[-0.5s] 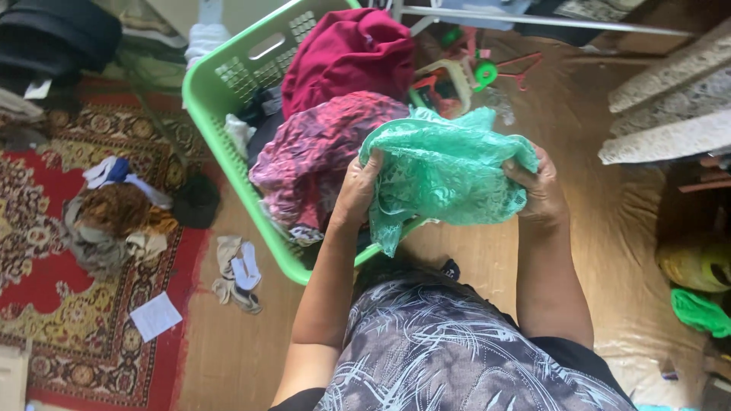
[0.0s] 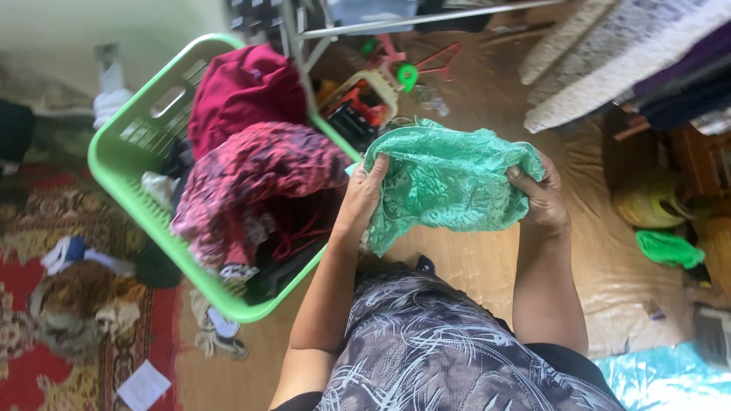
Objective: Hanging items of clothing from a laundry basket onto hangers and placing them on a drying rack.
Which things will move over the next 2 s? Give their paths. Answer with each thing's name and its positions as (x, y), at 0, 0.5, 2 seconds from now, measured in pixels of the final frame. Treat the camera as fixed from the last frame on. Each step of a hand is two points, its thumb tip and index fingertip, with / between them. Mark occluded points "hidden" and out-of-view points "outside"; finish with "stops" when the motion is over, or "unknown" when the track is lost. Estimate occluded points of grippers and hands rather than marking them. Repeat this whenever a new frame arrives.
mint green lace underwear: (450, 180) (551, 167) (549, 175)
left hand: (384, 155)/(398, 153) (489, 131)/(491, 124) (524, 104)/(531, 90)
right hand: (510, 171)/(515, 148) (633, 156)/(637, 155) (611, 208)/(623, 198)

